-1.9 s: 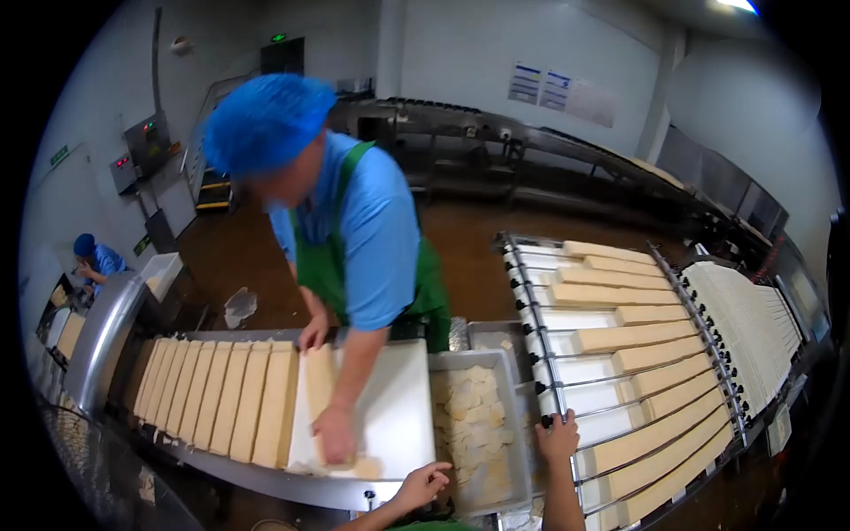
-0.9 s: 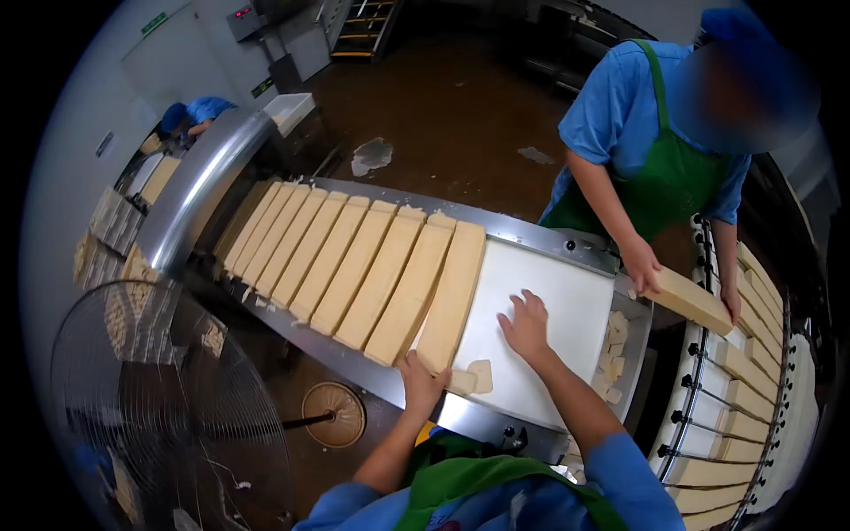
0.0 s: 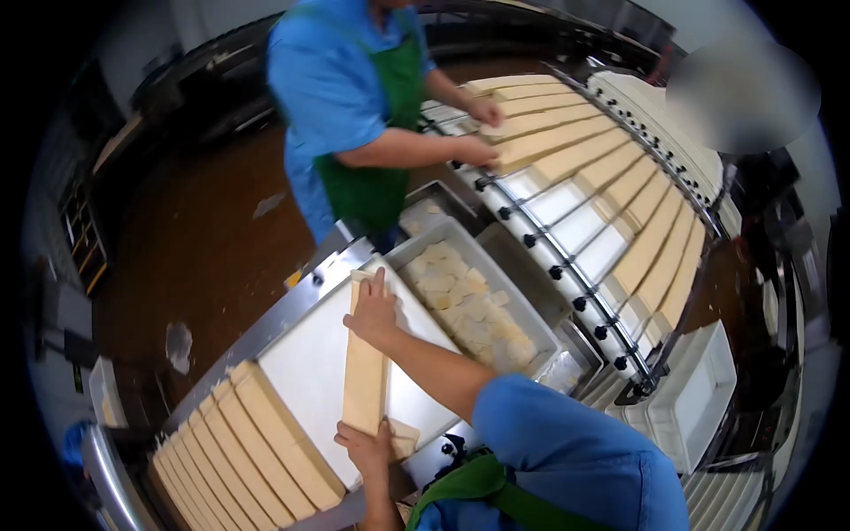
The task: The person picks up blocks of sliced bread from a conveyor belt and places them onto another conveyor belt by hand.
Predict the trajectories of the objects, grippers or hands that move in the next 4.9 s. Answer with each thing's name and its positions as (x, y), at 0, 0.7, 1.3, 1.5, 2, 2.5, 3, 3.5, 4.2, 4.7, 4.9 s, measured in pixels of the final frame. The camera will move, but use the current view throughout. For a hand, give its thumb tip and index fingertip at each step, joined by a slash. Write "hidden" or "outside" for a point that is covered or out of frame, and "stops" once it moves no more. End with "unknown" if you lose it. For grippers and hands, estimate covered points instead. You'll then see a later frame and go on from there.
block of sliced bread: (367, 358) (604, 257) (624, 239) (634, 232) (633, 234) (635, 229) (629, 233) (632, 230) (624, 231) stops
block of sliced bread: (262, 450) (262, 450) (262, 450) (262, 450) (262, 450) (262, 450) (262, 450) (262, 450) (297, 423) (299, 416) (304, 416)
left hand: (385, 427)/(341, 421) (583, 304)/(569, 262) (594, 279)/(593, 249) (572, 281)/(575, 253) (511, 383)/(509, 368) (514, 383)/(511, 376) (521, 379)/(521, 369) (378, 446)/(357, 455) (353, 481)/(325, 499) (360, 466)/(323, 478) (363, 462)/(323, 475)
right hand: (351, 321)/(367, 282) (614, 227)/(618, 236) (621, 233)/(624, 222) (595, 271)/(594, 255) (586, 270)/(585, 260) (588, 268)/(584, 263) (586, 268)/(585, 264) (583, 267)/(583, 263) (474, 344)/(469, 335) (282, 388)/(272, 357) (254, 389)/(247, 360)

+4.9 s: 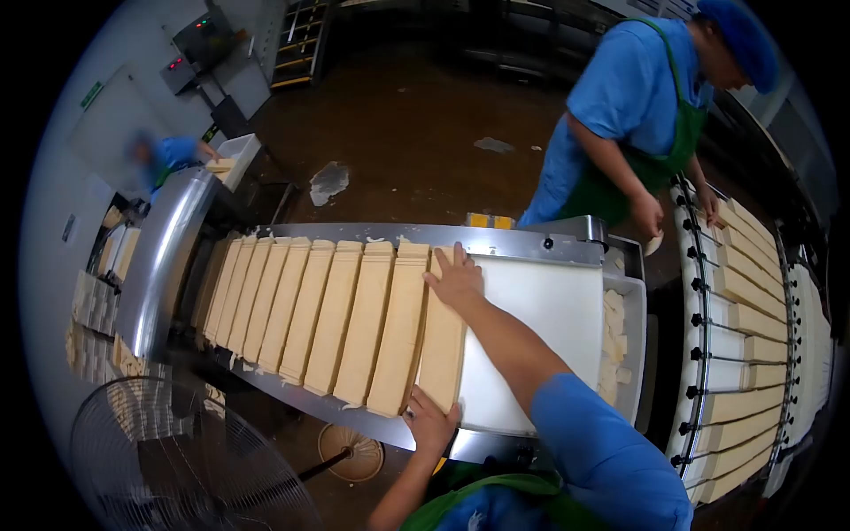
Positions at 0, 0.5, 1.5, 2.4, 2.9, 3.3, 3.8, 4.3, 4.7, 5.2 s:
block of sliced bread: (442, 332) (557, 341) (737, 377) (742, 375) stops
block of sliced bread: (364, 324) (364, 324) (364, 324) (364, 324) (364, 324) (419, 329) (421, 325) (539, 337) (673, 350) (729, 343)
left hand: (455, 407)/(410, 388) (508, 403)/(481, 377) (713, 388)/(722, 361) (672, 403)/(685, 377) (453, 403)/(416, 400) (425, 401)/(385, 388) (434, 397)/(389, 384) (500, 406)/(476, 371) (613, 376)/(618, 341) (712, 346)/(726, 327)
right hand: (429, 275)/(442, 250) (557, 302)/(589, 287) (748, 365)/(744, 373) (737, 361)/(748, 358) (669, 375)/(668, 369) (545, 345)/(543, 338) (407, 271)/(421, 246) (543, 300)/(575, 279) (702, 332)/(717, 340) (746, 347)/(750, 350)

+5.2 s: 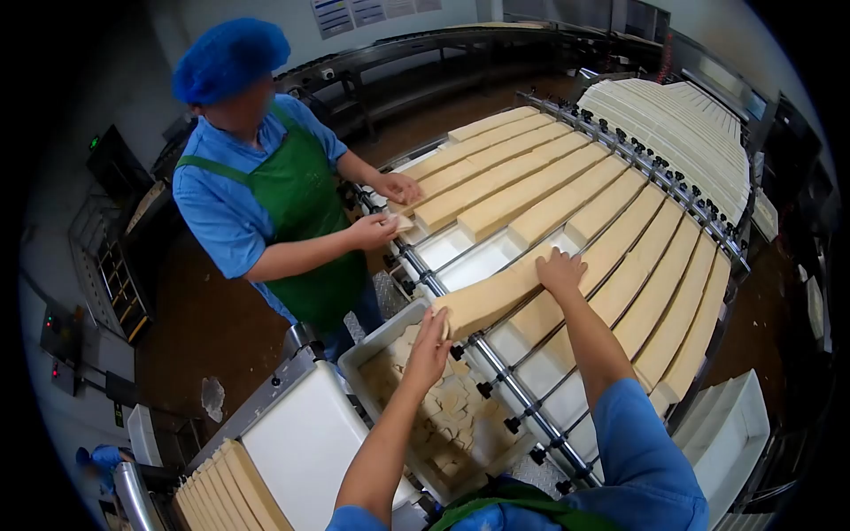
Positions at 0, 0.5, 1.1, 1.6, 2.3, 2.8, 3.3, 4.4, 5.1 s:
block of sliced bread: (497, 295) (555, 251) stops
block of sliced bread: (234, 494) (234, 494) (234, 494) (234, 494) (234, 494) (234, 494) (234, 494) (234, 494) (271, 490)
left hand: (448, 342)/(444, 310) (442, 366)/(436, 343) (443, 485)/(441, 477) (441, 485)/(438, 483) (444, 486)/(440, 481) (443, 486)/(441, 483) (443, 487)/(443, 483) (344, 508)/(328, 511) outside
right hand: (539, 262)/(558, 251) (496, 352)/(501, 318) (466, 374)/(473, 373) (466, 375)/(472, 372) (469, 368)/(474, 368) (467, 374)/(467, 375) (467, 378)/(468, 380) (467, 367)/(473, 370) (395, 426)/(397, 410)

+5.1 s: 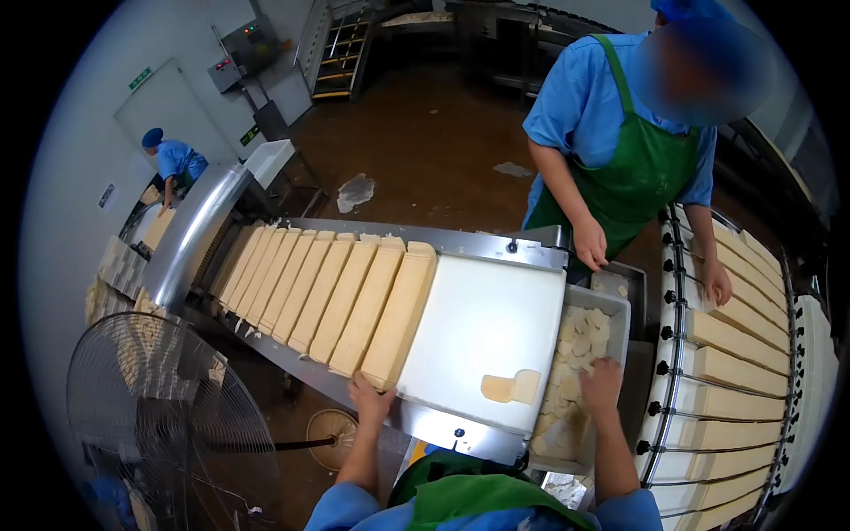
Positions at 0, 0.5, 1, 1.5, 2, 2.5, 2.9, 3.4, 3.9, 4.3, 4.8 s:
block of sliced bread: (400, 316) (408, 318) (447, 334) (577, 392) outside outside (705, 525) outside outside stops
left hand: (392, 391)/(356, 373) (398, 380)/(366, 360) (417, 386)/(393, 356) (518, 410)/(524, 374) outside outside/(626, 526) outside/(645, 530) (552, 411)/(555, 380) (466, 396)/(451, 377) (563, 433)/(566, 407) (546, 436)/(557, 423)
right hand: (581, 374)/(594, 365) (418, 282)/(435, 260) (455, 282)/(476, 267) (632, 384)/(662, 388) (676, 526)/outside (688, 521)/(689, 522) outside/(680, 529) outside/(636, 529) (647, 470)/(653, 463) (644, 421)/(663, 407) (645, 422)/(662, 405)

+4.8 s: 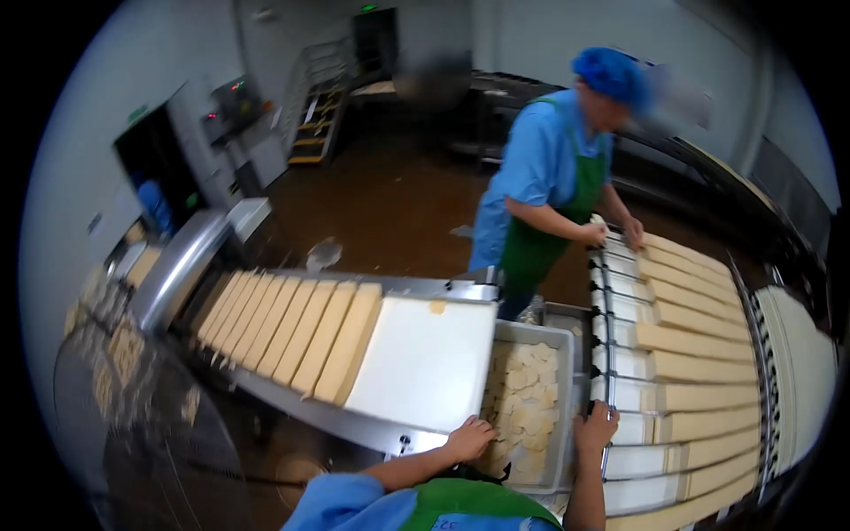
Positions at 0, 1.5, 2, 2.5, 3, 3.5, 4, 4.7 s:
block of sliced bread: (323, 339) (323, 339) (340, 342) (345, 346) (376, 350) (506, 391) (625, 497) (653, 492)
left hand: (486, 442)/(495, 430) (302, 394)/(293, 388) (320, 379)/(301, 373) (333, 383)/(307, 372) (345, 386)/(327, 371) (448, 413)/(447, 377) (556, 521)/(586, 499) (596, 497)/(621, 482)
right hand: (582, 420)/(597, 402) (521, 403)/(538, 382) (337, 362)/(325, 353) (335, 300)/(350, 283) (386, 308)/(408, 293) (553, 385)/(589, 393) (669, 478)/(670, 487) (675, 473)/(689, 481)

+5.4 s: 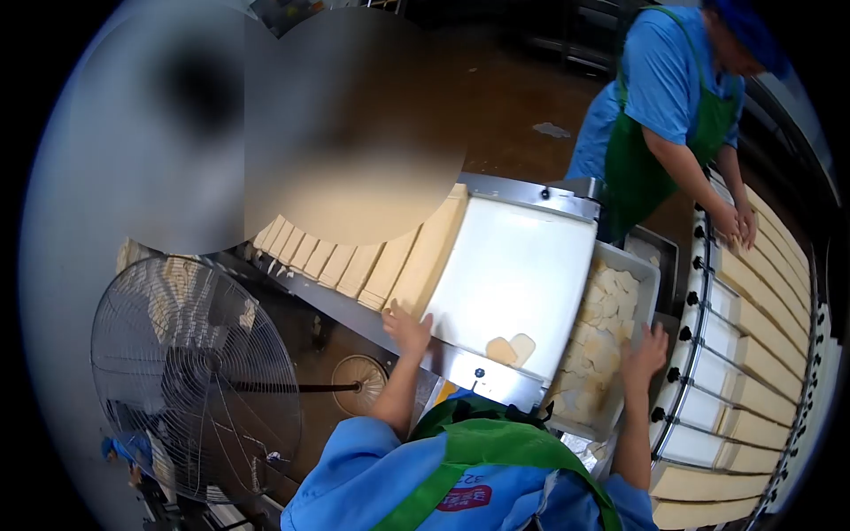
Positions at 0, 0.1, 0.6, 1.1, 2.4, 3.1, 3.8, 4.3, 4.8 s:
block of sliced bread: (430, 255) (430, 256) (442, 256) (480, 276) (711, 458) (707, 453) (711, 453) (711, 453) hidden
block of sliced bread: (360, 267) (360, 267) (360, 267) (360, 267) (360, 267) (360, 267) (416, 250) (423, 248) (447, 259)
left hand: (427, 318)/(394, 299) (414, 320)/(382, 302) (430, 313)/(399, 288) (445, 324)/(425, 294) (655, 449)/(682, 432) (648, 422)/(676, 403) (398, 309)/(370, 292) (410, 303)/(380, 284) (421, 310)/(399, 283)
right hand: (627, 343)/(647, 325) (590, 319)/(608, 298) (444, 210)/(463, 189) (499, 229)/(533, 214) (733, 448)/(730, 457) (727, 436)/(735, 447) (565, 309)/(581, 285) (428, 212)/(444, 192) (452, 210)/(482, 193)

